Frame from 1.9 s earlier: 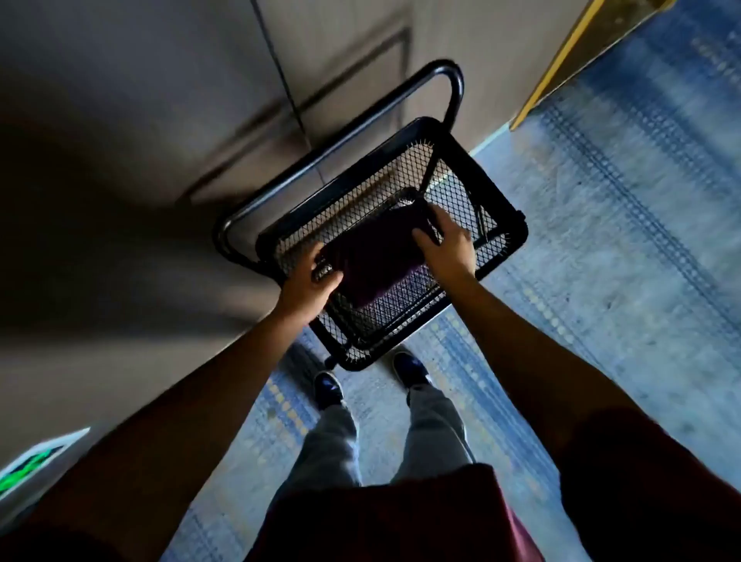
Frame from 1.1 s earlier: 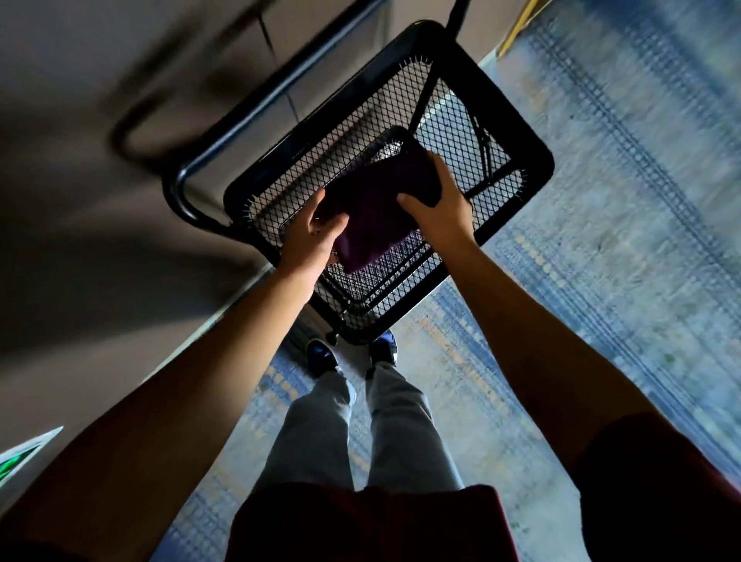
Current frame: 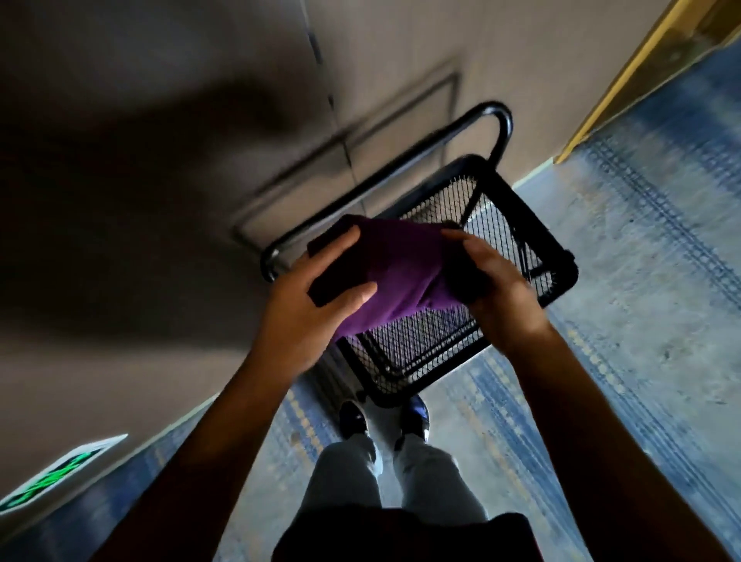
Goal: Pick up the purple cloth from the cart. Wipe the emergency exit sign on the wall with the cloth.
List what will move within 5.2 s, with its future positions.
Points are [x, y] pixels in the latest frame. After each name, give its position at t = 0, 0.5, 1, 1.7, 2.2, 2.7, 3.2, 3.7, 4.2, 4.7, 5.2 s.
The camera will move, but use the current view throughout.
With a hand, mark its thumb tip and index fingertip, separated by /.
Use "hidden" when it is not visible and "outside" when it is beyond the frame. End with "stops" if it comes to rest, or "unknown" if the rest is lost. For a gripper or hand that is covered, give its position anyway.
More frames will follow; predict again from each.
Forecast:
purple cloth: [394, 273] [213, 349] outside outside outside outside outside outside outside outside outside
left hand: [372, 290]/[357, 231] [152, 355]/[116, 280] outside outside outside outside outside outside outside outside outside
right hand: [455, 247]/[438, 236] [302, 270]/[271, 231] outside outside outside outside outside outside outside outside outside/[4, 557]

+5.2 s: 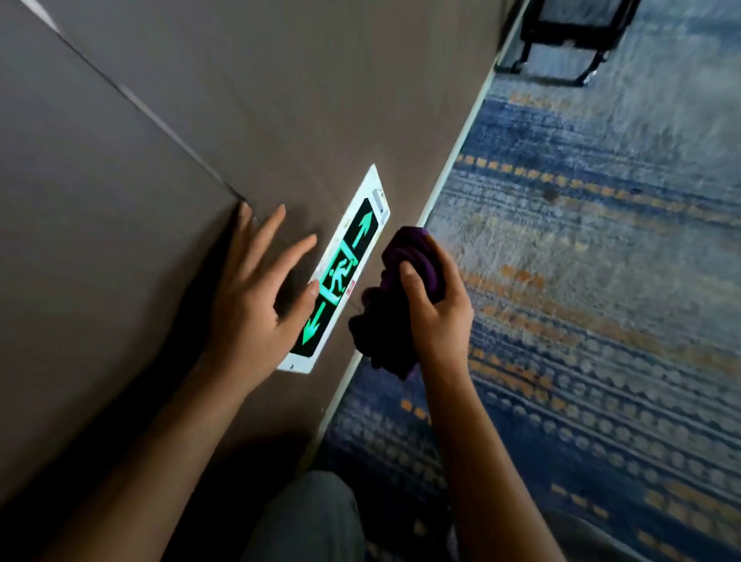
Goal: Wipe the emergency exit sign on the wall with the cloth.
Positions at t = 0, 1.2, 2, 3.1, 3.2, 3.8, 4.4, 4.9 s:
purple cloth: [397, 301] [385, 268] [383, 213] [360, 227] [358, 229] [367, 195] [342, 260] [352, 239]
left hand: [311, 278]/[309, 242] [335, 246]/[334, 190] [329, 227]/[343, 145] [325, 227]/[348, 145] [326, 228]/[349, 145] [322, 226]/[347, 147] [323, 220]/[355, 159] [322, 224]/[347, 160]
right hand: [403, 268]/[422, 238] [410, 233]/[414, 215] [403, 185]/[406, 169] [355, 219]/[365, 200] [350, 217]/[362, 200] [364, 187]/[377, 168] [330, 251]/[342, 225] [343, 228]/[358, 204]

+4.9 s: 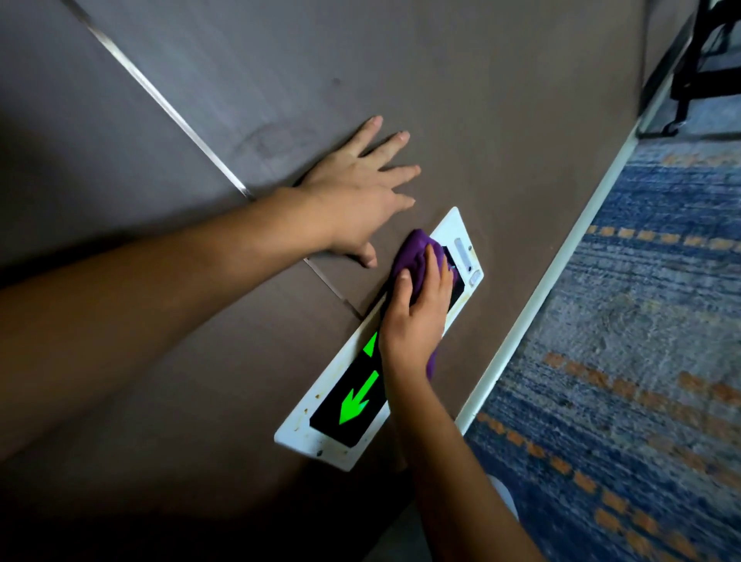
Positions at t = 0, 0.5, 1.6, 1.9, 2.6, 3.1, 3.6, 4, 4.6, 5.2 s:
purple cloth: [418, 290] [392, 324] [413, 293] [395, 333] [382, 348] [343, 420] [364, 353] [333, 432] [321, 436] [347, 393]
left hand: [375, 262]/[414, 191] [365, 280]/[410, 208] [337, 321]/[378, 232] [339, 318]/[380, 232] [344, 327]/[390, 236] [337, 341]/[387, 248] [331, 340]/[377, 254] [336, 334]/[372, 259] [322, 328]/[357, 266] [310, 338]/[347, 274]
right hand: [407, 273]/[430, 248] [381, 307]/[403, 277] [402, 281]/[419, 252] [373, 312]/[393, 282] [371, 323]/[392, 300] [330, 396]/[353, 366] [363, 333]/[383, 306] [317, 410]/[339, 379] [303, 409]/[328, 376] [341, 367]/[363, 336]

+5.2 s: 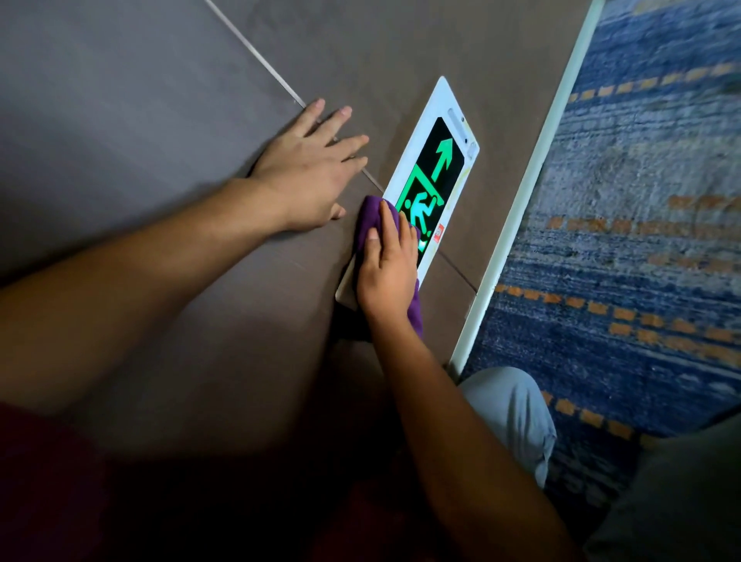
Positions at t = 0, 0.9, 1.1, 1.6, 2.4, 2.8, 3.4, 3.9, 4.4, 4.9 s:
purple cloth: [386, 255] [368, 316] [378, 322] [377, 314] [391, 317] [350, 283] [383, 294] [400, 311] [386, 291] [404, 284]
left hand: [345, 208]/[363, 144] [341, 216]/[360, 151] [340, 218]/[360, 152] [336, 220]/[362, 161] [340, 222]/[368, 168] [337, 209]/[367, 171] [333, 240]/[364, 184] [331, 253]/[366, 190] [347, 241]/[381, 172] [370, 228]/[397, 170]
right hand: [375, 231]/[387, 205] [351, 302]/[364, 270] [366, 304]/[381, 277] [369, 294]/[380, 270] [388, 298]/[400, 275] [331, 262]/[346, 229] [376, 272]/[388, 247] [399, 292]/[412, 271] [379, 269]/[394, 247] [406, 261]/[419, 246]

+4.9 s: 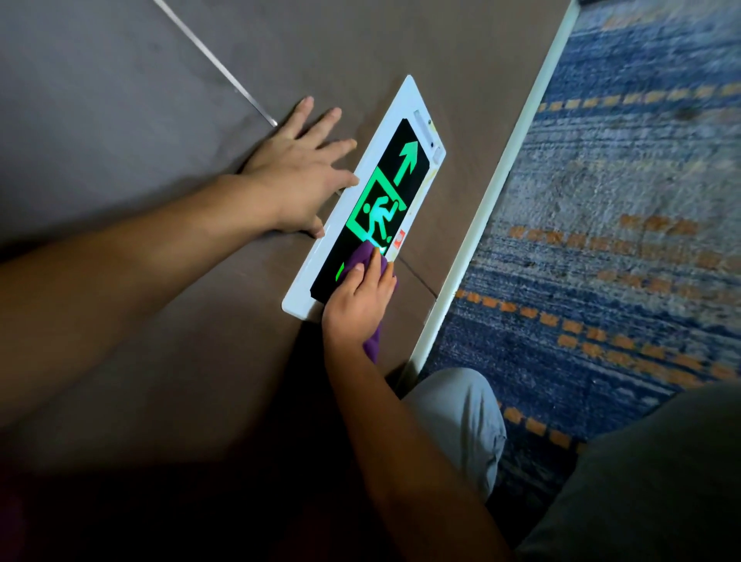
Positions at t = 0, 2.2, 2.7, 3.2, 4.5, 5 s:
purple cloth: [360, 292] hidden hidden [413, 218] [426, 162] [415, 131]
left hand: [324, 234]/[355, 173] [350, 207]/[366, 145] [361, 190]/[376, 132] [367, 190]/[380, 134] [367, 182]/[373, 129] [366, 179]/[369, 131]

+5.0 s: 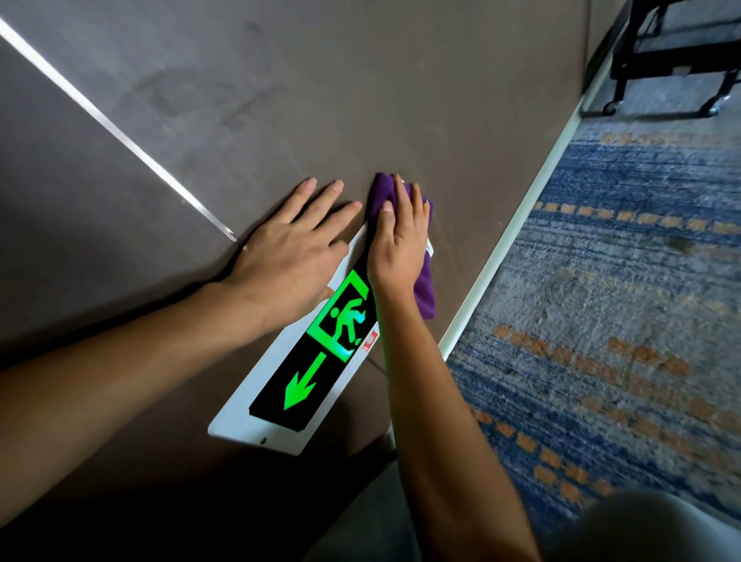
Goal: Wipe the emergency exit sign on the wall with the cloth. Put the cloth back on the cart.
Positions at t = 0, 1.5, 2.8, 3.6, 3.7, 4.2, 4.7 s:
purple cloth: [399, 235] [400, 236] [395, 297] hidden hidden hidden hidden
left hand: [337, 285]/[348, 233] [339, 292]/[343, 245] [318, 318]/[344, 238] unknown
right hand: [390, 206]/[399, 179] [396, 206]/[409, 185] [415, 260]/[425, 248] outside unknown

